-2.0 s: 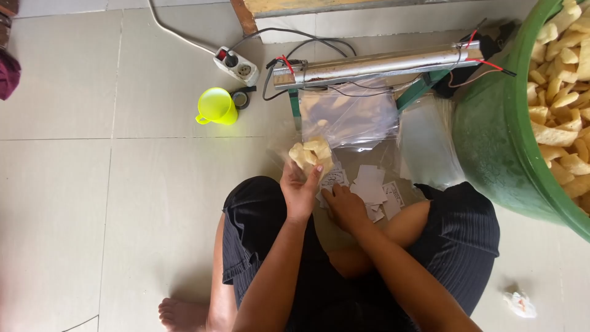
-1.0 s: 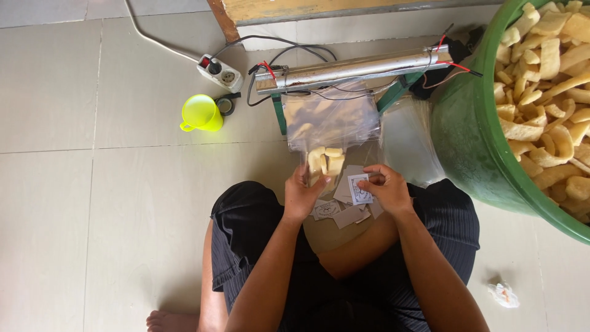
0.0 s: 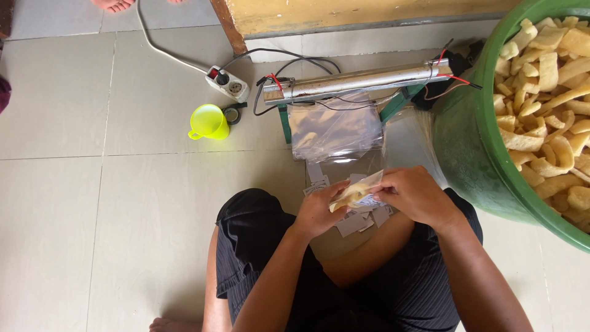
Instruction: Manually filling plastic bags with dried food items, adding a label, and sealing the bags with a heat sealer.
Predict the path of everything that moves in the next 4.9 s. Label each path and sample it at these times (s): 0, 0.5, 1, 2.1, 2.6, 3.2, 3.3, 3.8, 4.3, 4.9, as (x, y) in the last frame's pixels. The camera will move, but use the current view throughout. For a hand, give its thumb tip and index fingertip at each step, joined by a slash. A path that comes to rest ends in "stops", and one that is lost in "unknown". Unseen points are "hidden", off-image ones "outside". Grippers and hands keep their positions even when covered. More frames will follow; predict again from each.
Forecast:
clear plastic bag of crackers: (356, 193) (358, 186) (368, 214) (364, 196) (369, 214) (367, 199) (361, 197) (362, 202) (344, 146) (332, 138)
white printed paper label: (367, 199) (344, 196) hidden hidden hidden hidden hidden hidden (349, 171) (340, 162)
left hand: (344, 209)/(347, 183) (349, 209)/(346, 179) (355, 212)/(359, 197) (352, 210)/(350, 203) (354, 225)/(349, 224) (347, 208)/(352, 196) (345, 206)/(352, 197) (344, 206)/(341, 203) (310, 126)/(311, 126) (297, 109)/(298, 111)
right hand: (375, 199)/(375, 197) (400, 168)/(397, 154) (384, 217)/(388, 210) (379, 209)/(383, 206) (402, 225)/(406, 226) (386, 209)/(386, 190) (383, 204)/(383, 190) (386, 200)/(387, 201) (370, 117)/(374, 123) (359, 98)/(360, 104)

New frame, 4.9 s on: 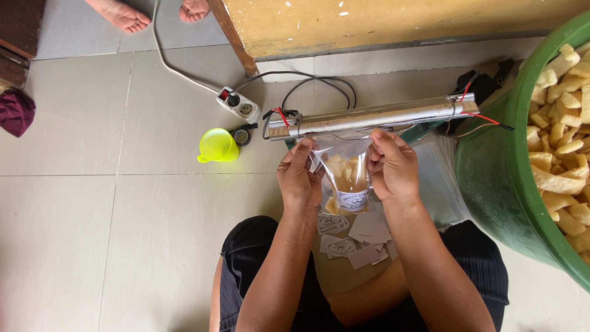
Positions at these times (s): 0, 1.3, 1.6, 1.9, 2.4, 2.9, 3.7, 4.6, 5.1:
clear plastic bag of crackers: (344, 172) (341, 194) (347, 245) (355, 241) (350, 237) (344, 217) (356, 216) (358, 235) (381, 239)
white printed paper label: (352, 199) (334, 220) (342, 246) (351, 271) (354, 268) (367, 228) hidden hidden (391, 218)
left hand: (306, 140)/(308, 142) (318, 180)/(322, 186) (339, 251)/(330, 256) (317, 212)/(323, 212) (353, 236)/(351, 213) (307, 215)/(310, 193) (321, 218)/(317, 191) (332, 228)/(338, 216) (372, 267)/(380, 269)
right hand: (375, 130)/(376, 136) (361, 180)/(383, 156) (364, 228)/(363, 233) (377, 262)/(373, 210) (367, 252)/(363, 227) (379, 226)/(369, 214) (421, 225)/(407, 201) (406, 221)/(389, 220) (418, 220)/(404, 199)

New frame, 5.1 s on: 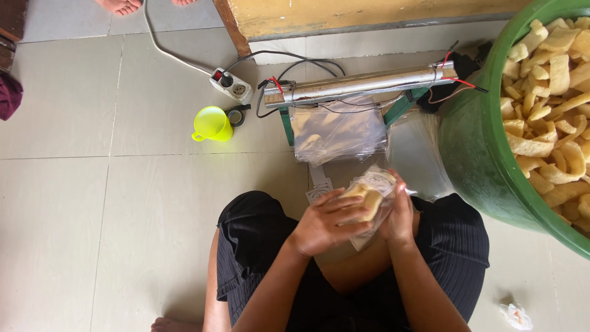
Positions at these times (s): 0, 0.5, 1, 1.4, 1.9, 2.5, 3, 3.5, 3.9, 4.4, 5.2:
clear plastic bag of crackers: (369, 201) (350, 184) (345, 182) (343, 182) (371, 202) hidden hidden hidden hidden hidden hidden
white printed paper label: (378, 181) (369, 177) (360, 182) (358, 180) (367, 201) hidden hidden hidden hidden hidden hidden
clear plastic bag: hidden hidden hidden hidden hidden hidden hidden (364, 150) (356, 156) (363, 209) (338, 200)
left hand: (362, 224)/(369, 224) (333, 192)/(322, 173) (314, 179)/(316, 173) (312, 178)/(315, 174) (301, 171)/(304, 167) (316, 175)/(307, 167) (330, 148)/(320, 142) (339, 164)/(337, 152) (345, 158)/(350, 146) (350, 208)/(351, 205) (319, 175)/(336, 187)
right hand: (402, 182)/(389, 167) (380, 188)/(394, 167) (379, 187)/(377, 177) (379, 186)/(376, 176) (420, 190)/(417, 183) (576, 199)/(562, 180) (356, 215)/(354, 206) (362, 202)/(362, 191) (350, 214)/(350, 204) (370, 204)/(384, 169) (342, 227)/(346, 227)

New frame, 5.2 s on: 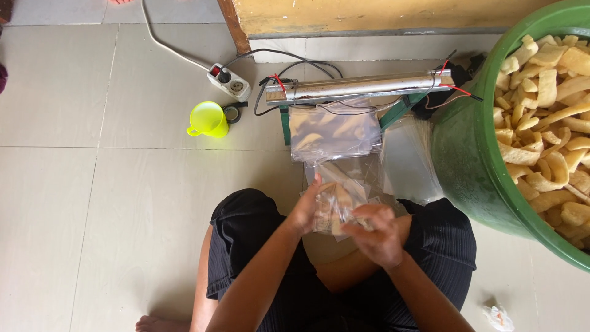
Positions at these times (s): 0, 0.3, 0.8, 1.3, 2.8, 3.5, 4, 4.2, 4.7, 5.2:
clear plastic bag: (336, 198) (315, 206) (349, 203) (356, 208) (332, 202) (349, 210) (346, 212) (344, 211) (343, 208) (347, 205)
curled yellow crackers: hidden hidden hidden hidden outside (375, 170) (353, 183) (352, 185) (343, 189) (345, 191)
left hand: (319, 173)/(334, 186) (309, 173)/(320, 176) (347, 212)/(345, 186) (346, 207)/(345, 209) (332, 198)/(335, 195) (338, 206)/(339, 207) (339, 207)/(339, 207) (335, 205)/(334, 204) (335, 201)/(335, 200) (342, 205)/(340, 205)
right hand: (341, 224)/(344, 224) (321, 256)/(321, 244) (360, 208)/(357, 212) (382, 218)/(378, 201) outside (366, 188)/(372, 176) (350, 196)/(350, 191) (353, 201)/(349, 194) (352, 202)/(349, 189) (354, 193)/(356, 187)

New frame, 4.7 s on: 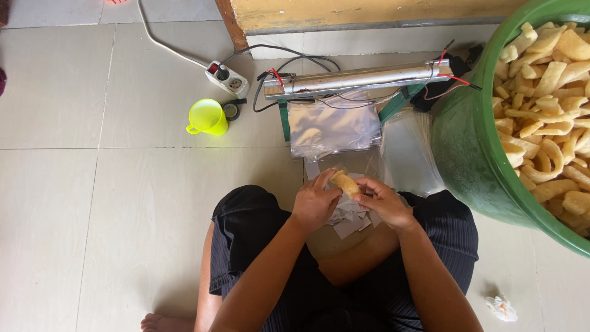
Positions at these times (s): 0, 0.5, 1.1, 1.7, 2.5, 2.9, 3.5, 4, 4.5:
clear plastic bag: (347, 203) (350, 200) (348, 199) (350, 205) (344, 191) (351, 192) (351, 196) (360, 198) (359, 201)
curled yellow crackers: (346, 184) (348, 186) (349, 196) (350, 207) (344, 195) (344, 198) (351, 201) (350, 211) hidden
long yellow cracker: hidden hidden hidden hidden (531, 122) (488, 135) (400, 173) (370, 196) (359, 201)
left hand: (338, 195)/(338, 194) (345, 200)/(343, 200) (345, 201)/(350, 202) (347, 220)/(350, 195) (342, 213)/(339, 181) (341, 216)/(343, 185) (342, 198)/(349, 183) (348, 201)/(354, 185) (347, 196)/(359, 185)
right hand: (355, 196)/(352, 183) (357, 187)/(359, 182) (338, 210)/(345, 190) (397, 191)/(393, 163) (552, 136)/(553, 146) (516, 150)/(516, 142) (424, 165)/(421, 177) (386, 183)/(393, 194) (373, 189)/(372, 196)

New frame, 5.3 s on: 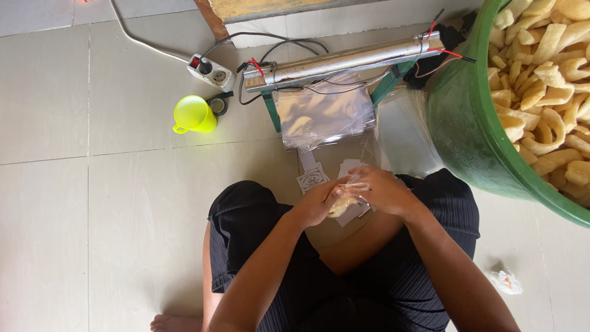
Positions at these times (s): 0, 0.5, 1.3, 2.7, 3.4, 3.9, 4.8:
clear plastic bag: (347, 198) (349, 190) (328, 180) (337, 182) (316, 160) (314, 154) (319, 157)
curled yellow crackers: hidden (346, 196) (334, 194) (338, 193) (320, 171) (320, 169) (323, 173)
long yellow cracker: (341, 203) (346, 185) (323, 180) (335, 185) (309, 166) stops
small yellow cracker: (549, 75) (549, 75) (549, 75) (404, 154) (321, 146) (322, 144) (327, 146)
left hand: (338, 186)/(351, 176) (351, 211)/(346, 176) (333, 193)/(333, 162) (348, 212)/(338, 166) (333, 181)/(303, 145) (332, 179)/(304, 142) (334, 185)/(316, 151)
right hand: (350, 190)/(350, 185) (365, 177)/(366, 173) (542, 113)/(568, 77) (409, 153)/(414, 140) (558, 143)/outside (333, 202)/(329, 195) (337, 224)/(331, 212)

